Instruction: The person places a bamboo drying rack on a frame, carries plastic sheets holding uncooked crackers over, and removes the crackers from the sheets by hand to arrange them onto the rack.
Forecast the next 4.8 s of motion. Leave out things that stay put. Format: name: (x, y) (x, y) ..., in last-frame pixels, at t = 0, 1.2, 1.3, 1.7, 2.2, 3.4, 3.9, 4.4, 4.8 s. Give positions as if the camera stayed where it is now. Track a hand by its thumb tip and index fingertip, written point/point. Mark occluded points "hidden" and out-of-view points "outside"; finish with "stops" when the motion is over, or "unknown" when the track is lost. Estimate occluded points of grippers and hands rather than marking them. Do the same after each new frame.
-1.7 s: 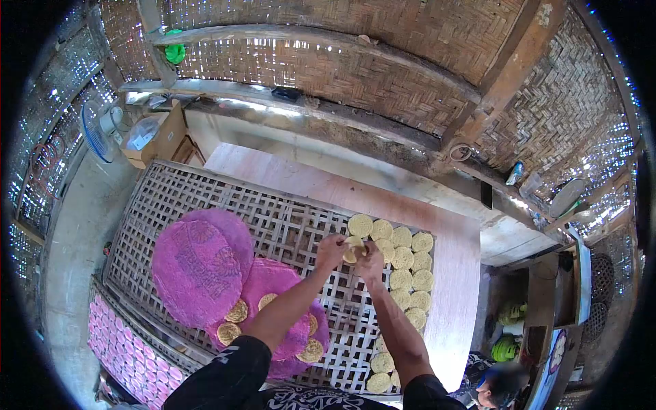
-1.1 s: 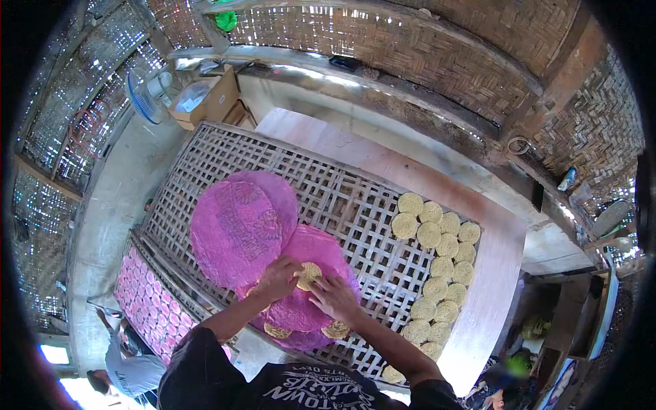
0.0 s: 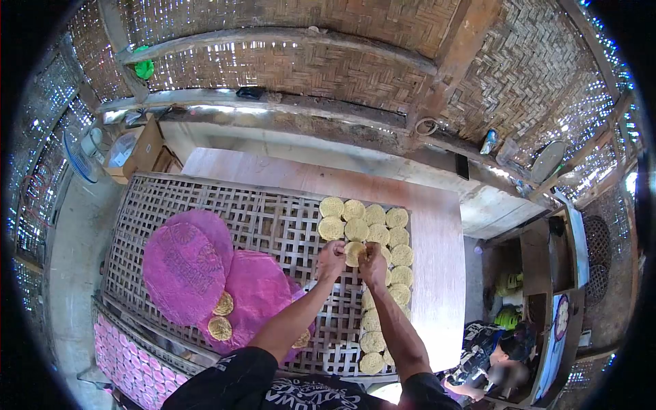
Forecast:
round yellow cracker: (221, 303) (197, 288) (215, 289) (322, 260) (329, 250) stops
round yellow cracker: (219, 328) (219, 328) (219, 328) (219, 328) (219, 328) (219, 328) (219, 328) (219, 325) (202, 320)
round yellow cracker: hidden hidden hidden hidden hidden (238, 269) (354, 276) stops
left hand: (344, 255)/(342, 243) (200, 274)/(199, 269) (217, 275)/(217, 270) (314, 256)/(315, 247) (258, 287)/(255, 272) (234, 269)/(234, 262) (349, 276)/(345, 267) (230, 329)/(217, 321) (196, 314)/(195, 315)
right hand: (361, 254)/(368, 247) (263, 307)/(265, 294) (263, 300)/(263, 287) (330, 257)/(333, 251) (314, 276)/(319, 267) (287, 300)/(290, 288) (360, 276)/(367, 270) (299, 320)/(304, 308) (290, 326)/(294, 316)

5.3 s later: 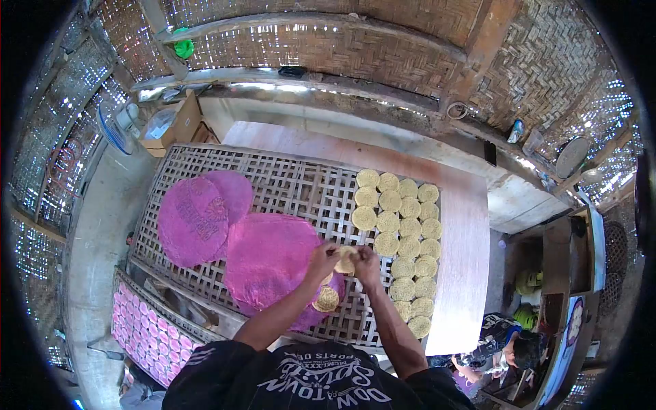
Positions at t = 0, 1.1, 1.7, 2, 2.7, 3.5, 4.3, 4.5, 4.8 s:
round yellow cracker: (346, 259) (362, 239) stops
round yellow cracker: hidden (316, 273) (315, 271) (316, 267) (380, 265) stops
round yellow cracker: (325, 299) (325, 299) (325, 299) (325, 299) (325, 299) (323, 295) (357, 260) stops
round yellow cracker: hidden hidden (303, 249) (303, 249) (303, 249) (303, 249) (303, 249) (305, 247) (304, 232)
bright pink plastic sheet: (272, 260) (266, 242) (196, 227) stops
left hand: (339, 255)/(338, 248) (226, 211)/(224, 207) (246, 252)/(239, 237) (309, 277)/(316, 264) (365, 265)/(365, 255) (314, 300)/(321, 289) (311, 266)/(309, 252) (302, 260)/(302, 250) (305, 237)/(303, 232)
right hand: (351, 255)/(351, 248) (351, 277)/(355, 273) (311, 283)/(316, 275) (319, 274)/(324, 270) (383, 265)/(391, 259) (326, 309)/(327, 299) (357, 274)/(365, 262) (331, 283)/(338, 272) (331, 280)/(342, 268)

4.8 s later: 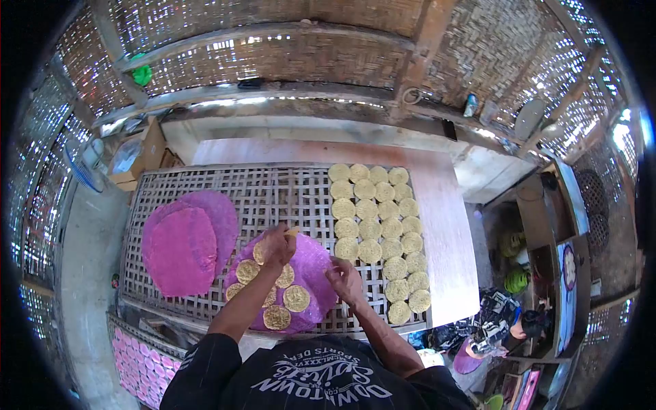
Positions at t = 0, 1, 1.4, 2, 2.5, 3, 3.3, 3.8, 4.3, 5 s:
round yellow cracker: (290, 233) (372, 274) stops
round yellow cracker: (296, 298) (298, 299) (305, 304) (349, 273) stops
round yellow cracker: (262, 252) (262, 252) (262, 252) (262, 252) (266, 252) (252, 240) (333, 288) (376, 296) stops
round yellow cracker: (283, 275) (283, 275) (283, 275) (283, 275) (283, 275) (283, 275) (283, 275) (283, 275) (282, 270) (338, 300)
left hand: (293, 236)/(290, 232) (299, 295)/(301, 283) (305, 309)/(301, 301) (344, 276)/(339, 267) (276, 260)/(266, 249) (255, 238)/(250, 235) (324, 281)/(326, 276) (368, 297)/(364, 289) (284, 281)/(280, 271) (330, 294)/(330, 291)
right hand: (326, 272)/(334, 259) (370, 276)/(378, 268) (316, 304)/(315, 307) (352, 277)/(355, 267) (342, 285)/(348, 275) (337, 292)/(342, 288) (345, 290)/(342, 286) (381, 293)/(389, 289) (368, 311)/(374, 304) (342, 296)/(342, 293)

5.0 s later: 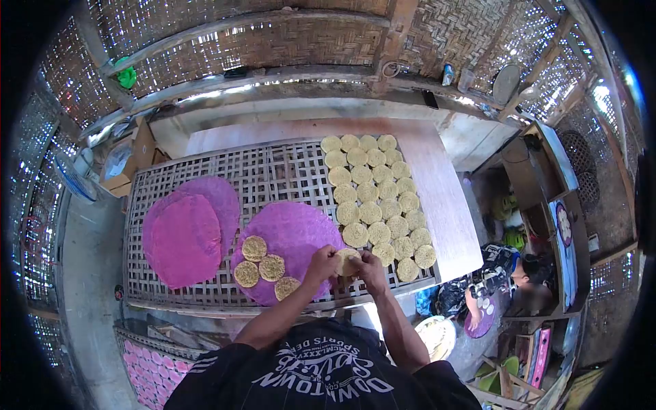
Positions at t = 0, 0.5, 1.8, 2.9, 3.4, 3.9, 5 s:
round yellow cracker: (346, 262) (359, 255) stops
round yellow cracker: (287, 289) (287, 289) (384, 276) stops
round yellow cracker: (272, 268) (272, 268) (275, 269) (349, 284) (367, 278) stops
round yellow cracker: (254, 248) (254, 248) (254, 248) (254, 248) (254, 248) (258, 258) (308, 146)
left hand: (338, 258)/(337, 255) (332, 268)/(327, 257) (274, 274)/(280, 259) (321, 302)/(318, 288) (257, 263)/(248, 245) (258, 263)/(250, 254) (240, 273)/(227, 261)
right hand: (351, 256)/(350, 255) (363, 254)/(370, 244) (386, 277)/(392, 271) (351, 283)/(355, 276) (371, 278)/(381, 267) (299, 281)/(302, 273) (311, 141)/(312, 137)

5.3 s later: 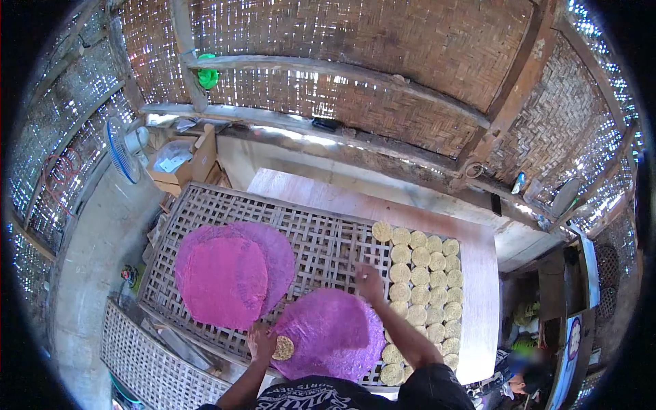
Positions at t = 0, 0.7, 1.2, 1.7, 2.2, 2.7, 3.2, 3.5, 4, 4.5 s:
round yellow cracker: (282, 347) (335, 317) (381, 247) (380, 248) (380, 248) (380, 248) hidden hidden hidden hidden
round purple-pink plastic sheet: (327, 336) (300, 308) (228, 281) (228, 274) (229, 275) (224, 271) (287, 328) (273, 368) outside hidden
left hand: (274, 334)/(267, 330) (249, 318)/(253, 314) (178, 285)/(177, 277) (229, 305)/(203, 291) (251, 319)/(243, 301) (244, 299)/(238, 290) (318, 368)/(316, 358) outside/(293, 409) outside unknown
right hand: (359, 270)/(361, 273) (341, 315)/(337, 312) (387, 252)/(390, 246) (352, 311)/(356, 304) (344, 341)/(346, 333) (344, 356)/(347, 349) (318, 349)/(308, 346) (307, 385)/(299, 380) outside unknown

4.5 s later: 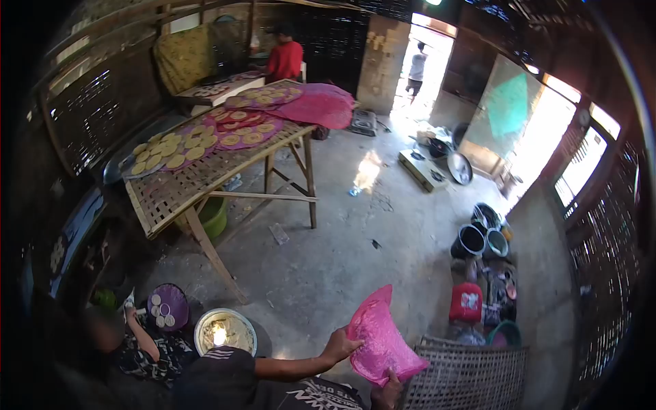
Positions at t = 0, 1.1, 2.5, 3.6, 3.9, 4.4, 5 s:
round purple-pink plastic sheet: (381, 340) (343, 67) (315, 107) stops
clear plastic sheet with crackers: (156, 154) (156, 154) (154, 151) (189, 155) stops
left hand: (364, 340)/(359, 328) (170, 151)/(161, 150) (121, 143)/(119, 145) (156, 159)/(149, 157) (157, 155)/(147, 154) stops
right hand: (389, 366)/(393, 357) (352, 80)/(352, 79) (175, 125)/(179, 127) (207, 122)/(211, 121) (210, 123)/(214, 127) (215, 125)/(217, 131) (212, 122)/(214, 123)

